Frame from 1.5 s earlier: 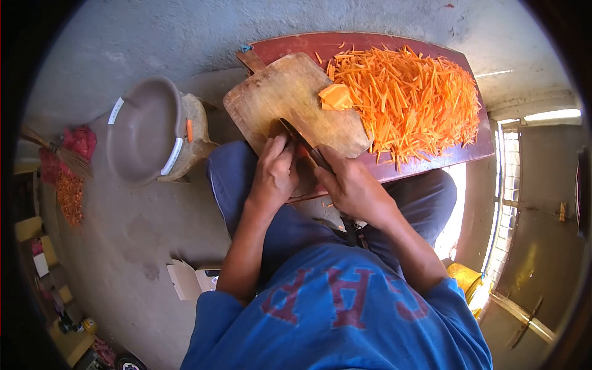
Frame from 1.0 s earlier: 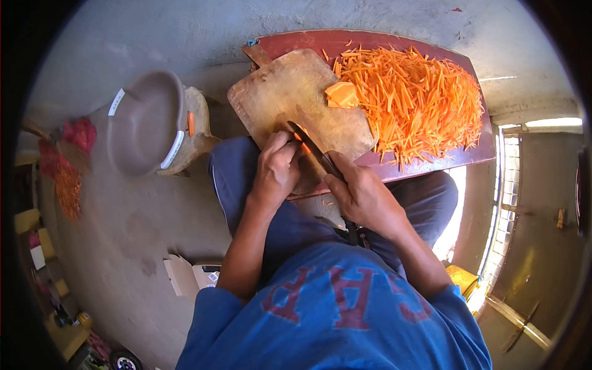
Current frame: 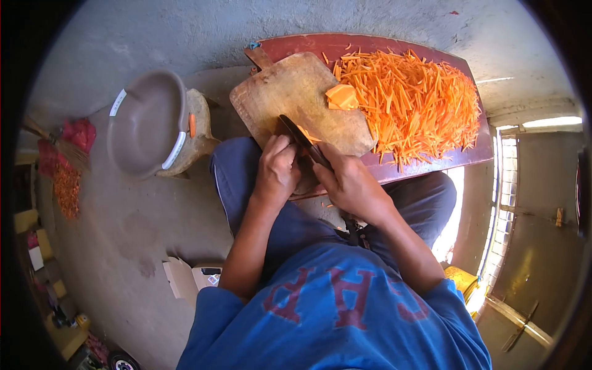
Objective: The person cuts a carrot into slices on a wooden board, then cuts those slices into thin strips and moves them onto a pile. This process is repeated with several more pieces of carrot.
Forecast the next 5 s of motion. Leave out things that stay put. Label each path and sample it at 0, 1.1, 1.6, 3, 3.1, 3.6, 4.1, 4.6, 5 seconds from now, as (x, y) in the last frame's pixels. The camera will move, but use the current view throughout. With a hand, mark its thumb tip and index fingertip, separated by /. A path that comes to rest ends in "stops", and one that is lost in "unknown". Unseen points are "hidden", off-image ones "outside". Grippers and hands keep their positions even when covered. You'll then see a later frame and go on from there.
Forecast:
dark-bladed cleaver knife: (305, 142) (308, 147) (333, 166) (424, 136) (424, 139) (430, 145) (420, 144) (338, 177) (398, 149)
bunch of thin carrot strips: (306, 136) (306, 137) (305, 147) (420, 125) (424, 124) hidden hidden hidden hidden
few loose carrot strips: hidden hidden hidden (379, 180) (379, 180) (379, 180) (379, 180) (379, 180) (398, 117)
left hand: (290, 156)/(299, 150) (293, 151)/(297, 146) (298, 155)/(301, 132) (410, 123)/(413, 96) (412, 111)/(414, 83) (424, 117)/(430, 88) (409, 95)/(414, 79) (278, 128)/(276, 123) (318, 114)/(315, 101)
right hand: (317, 169)/(316, 149) (321, 168)/(320, 159) (348, 165)/(341, 173) (425, 168)/(427, 148) (427, 171)/(429, 152) (425, 170)/(427, 155) (422, 177)/(422, 160) (351, 193)/(346, 192) (406, 164)/(401, 161)

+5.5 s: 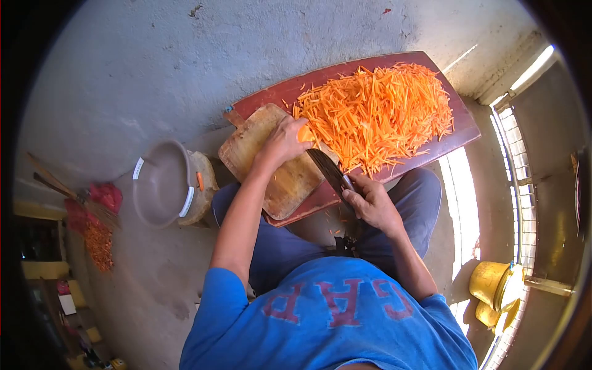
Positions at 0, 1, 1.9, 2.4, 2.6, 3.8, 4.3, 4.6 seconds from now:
dark-bladed cleaver knife: (330, 172) (295, 176) (294, 164) (304, 175) (302, 182) (283, 182) (278, 182) (279, 183)
stack of carrot slices: (304, 133) (281, 177) (269, 147) (271, 172) (279, 183) (274, 178) stops
small stack of carrot slices: (303, 137) (281, 181) (266, 148) stops
left hand: (309, 143)/(303, 119) (284, 188)/(275, 169) (271, 156)/(264, 142) (277, 178)/(266, 163) (288, 193)/(274, 175) (279, 191)/(274, 173) stops
right hand: (344, 194)/(342, 182) (308, 190)/(310, 183) (305, 182)/(305, 170) (317, 195)/(315, 179) (312, 201)/(314, 191) (297, 201)/(297, 188) (291, 203)/(294, 193) (291, 201)/(291, 190)

